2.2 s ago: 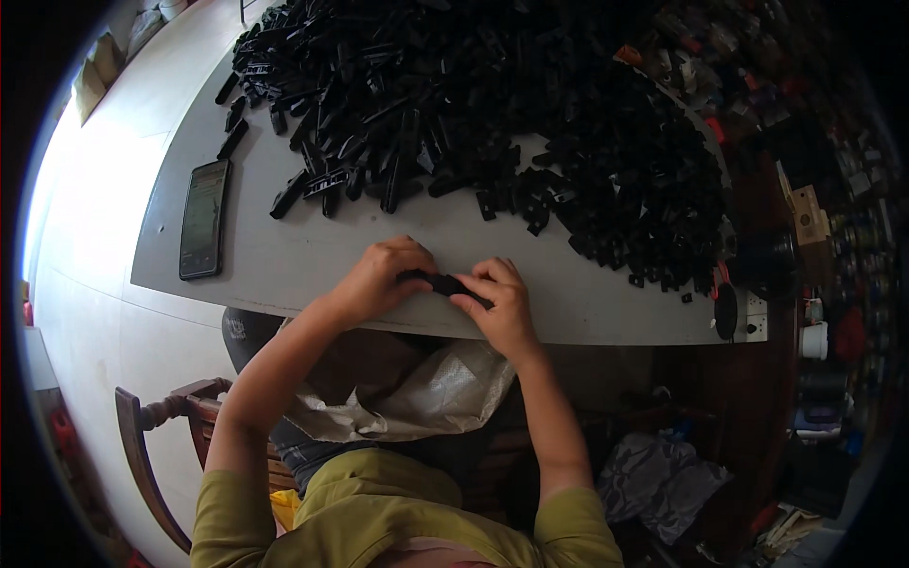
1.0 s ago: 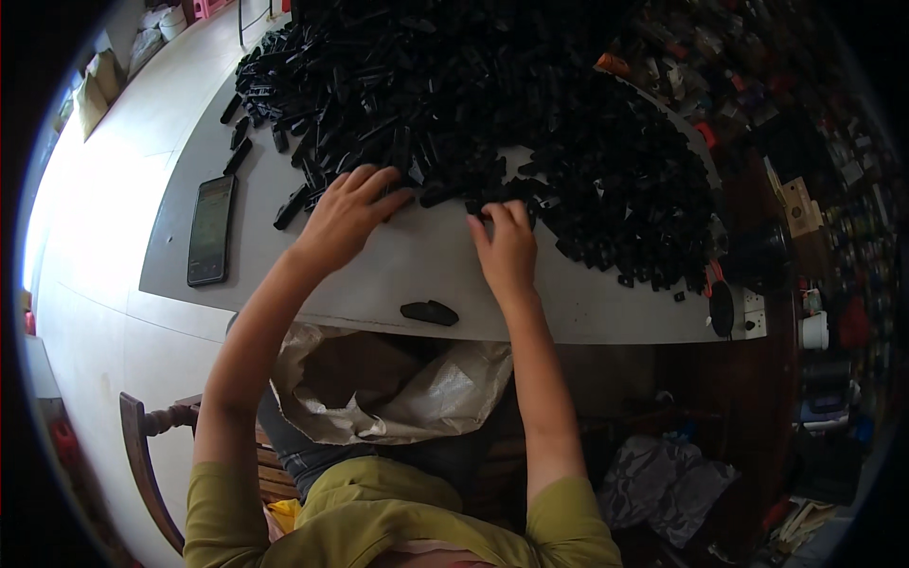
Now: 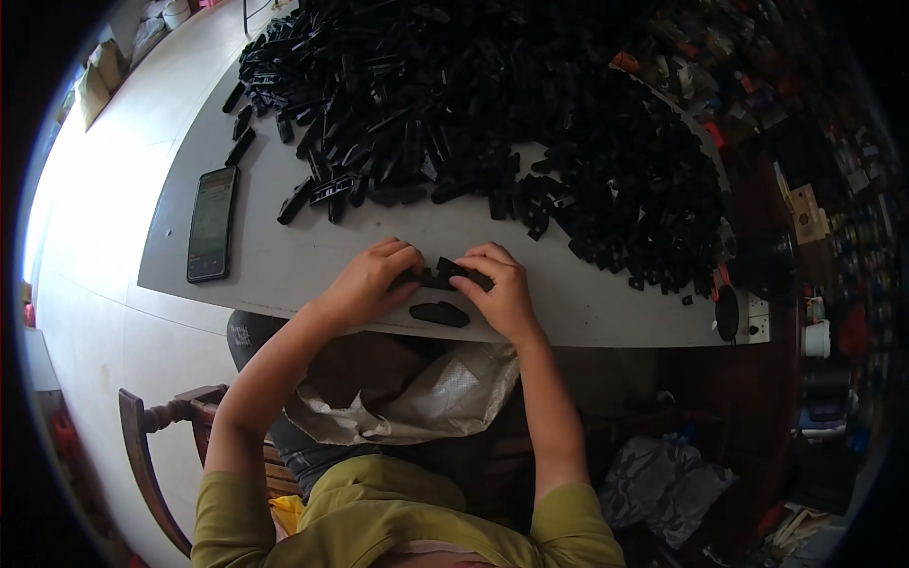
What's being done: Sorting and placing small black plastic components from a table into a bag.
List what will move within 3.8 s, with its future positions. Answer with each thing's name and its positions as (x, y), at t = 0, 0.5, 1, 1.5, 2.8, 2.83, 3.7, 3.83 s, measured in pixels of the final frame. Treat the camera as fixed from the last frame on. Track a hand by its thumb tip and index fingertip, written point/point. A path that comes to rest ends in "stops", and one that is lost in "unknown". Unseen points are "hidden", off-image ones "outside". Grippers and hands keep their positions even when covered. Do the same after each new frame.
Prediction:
long black plastic clip: (419, 278) (432, 293) (428, 294) (423, 289) hidden hidden hidden hidden
short black plastic piece: (463, 273) (483, 298) (481, 301) (458, 297) hidden hidden hidden hidden
long black plastic clip: (398, 196) (398, 196) (398, 196) (398, 196) (428, 269) (434, 276) (430, 296) (430, 296)
long black plastic clip: hidden hidden hidden hidden hidden hidden (444, 217) (433, 243)
left hand: (413, 290)/(413, 272) (417, 307)/(421, 283) (416, 306)/(418, 286) (417, 308)/(419, 287) (421, 283)/(430, 263) (422, 285)/(430, 265) (427, 234)/(429, 222) (418, 262)/(422, 251)
right hand: (453, 280)/(458, 260) (469, 306)/(472, 286) (459, 308)/(464, 284) (442, 304)/(447, 283) (460, 293)/(460, 269) (454, 293)/(454, 269) (505, 263)/(513, 244) (494, 271)/(502, 253)

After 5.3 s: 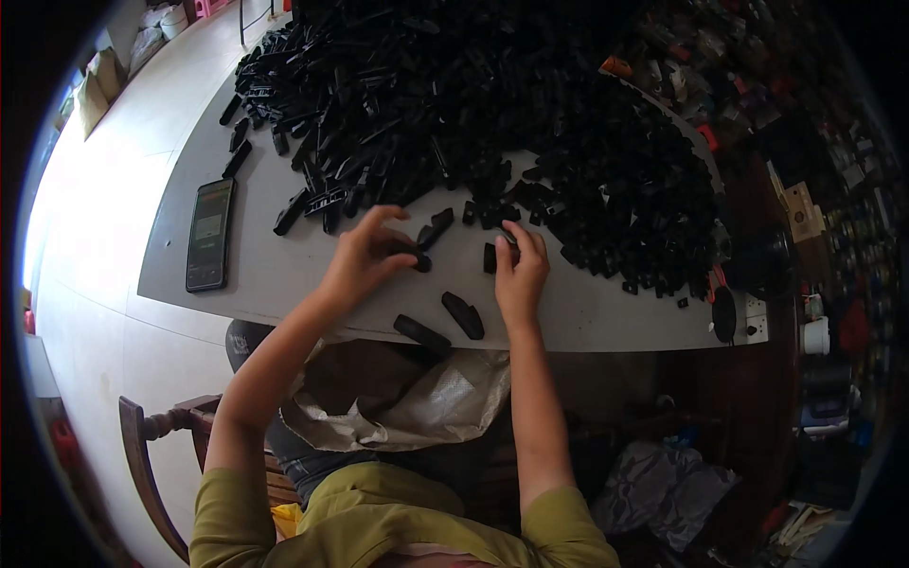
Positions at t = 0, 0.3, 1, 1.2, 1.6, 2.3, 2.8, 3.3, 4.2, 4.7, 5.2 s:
long black plastic clip: (409, 257) (415, 277) (428, 320) (428, 320) (428, 320) hidden hidden hidden hidden hidden hidden
short black plastic piece: (490, 257) (458, 285) hidden hidden hidden hidden hidden hidden hidden hidden hidden
long black plastic clip: (435, 229) (435, 229) (443, 239) (439, 258) (430, 279) (433, 310) (433, 310) (433, 310) hidden hidden hidden
short black plastic piece: hidden (471, 250) (468, 251) (506, 254) (481, 290) hidden hidden hidden hidden hidden hidden
long black plastic clip: hidden hidden hidden hidden hidden (323, 209) (407, 267) (407, 276) (408, 311) stops
short black plastic piece: hidden hidden hidden hidden hidden (454, 222) (457, 272) (448, 282) hidden hidden hidden
long black plastic clip: hidden hidden hidden hidden hidden hidden (333, 217) (333, 217) (413, 262) (414, 271) (417, 298)
short black plastic piece: hidden hidden hidden hidden hidden hidden (470, 228) (470, 228) (463, 273) (450, 284) hidden
left hand: (408, 256)/(402, 239) (413, 286)/(419, 266) (434, 260)/(430, 237) (423, 279)/(427, 257) (419, 291)/(427, 272) (327, 217)/(330, 188) (408, 276)/(412, 258) (408, 287)/(418, 269) (405, 272)/(412, 253) (411, 287)/(418, 265) (292, 231)/(284, 215)
right hand: (493, 240)/(501, 224) (445, 294)/(444, 266) (467, 259)/(478, 236) (506, 255)/(502, 236) (467, 299)/(469, 273) (455, 235)/(456, 218) (450, 275)/(451, 250) (436, 288)/(433, 266) (448, 280)/(448, 252) (437, 288)/(435, 265) (505, 234)/(504, 216)

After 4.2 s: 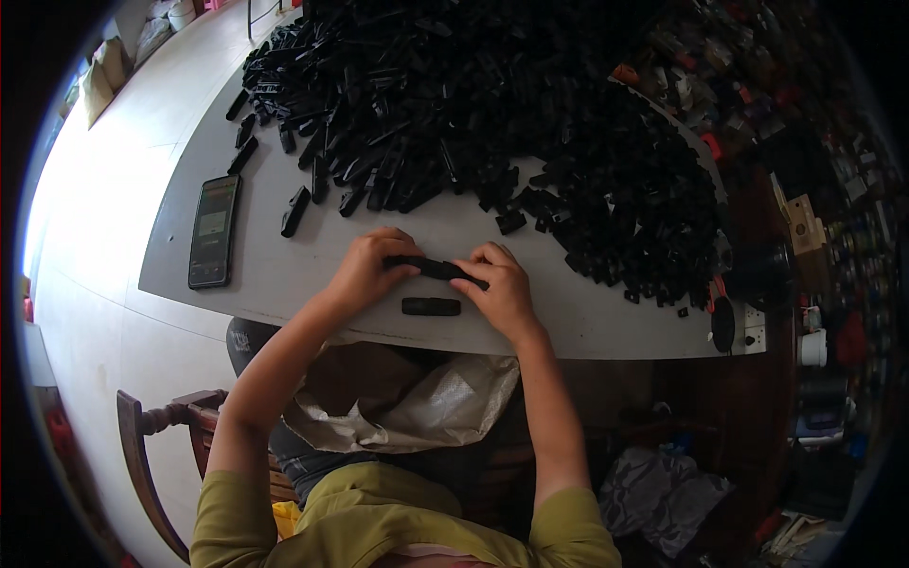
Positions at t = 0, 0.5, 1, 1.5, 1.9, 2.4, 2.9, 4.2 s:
long black plastic clip: (419, 266) (421, 274) (425, 303) stops
long black plastic clip: (295, 212) (295, 212) (295, 214) (400, 258) (416, 265) (419, 270) (434, 295) (434, 295)
short black plastic piece: (510, 222) (510, 222) (505, 233) (492, 255) (470, 265) (450, 279) hidden hidden
long black plastic clip: hidden hidden hidden hidden hidden hidden (423, 214) (452, 279)
left hand: (410, 274)/(418, 256) (416, 289)/(423, 268) (296, 229)/(289, 213) (393, 265)/(394, 232) (407, 269)/(412, 251) (416, 283)/(420, 267) (407, 223)/(415, 213) (422, 225)/(436, 206)
right hand: (452, 283)/(454, 255) (441, 291)/(440, 268) (510, 239)/(510, 220) (490, 258)/(492, 238) (459, 274)/(460, 250) (439, 288)/(439, 264) (505, 244)/(504, 233) (497, 236)/(494, 219)

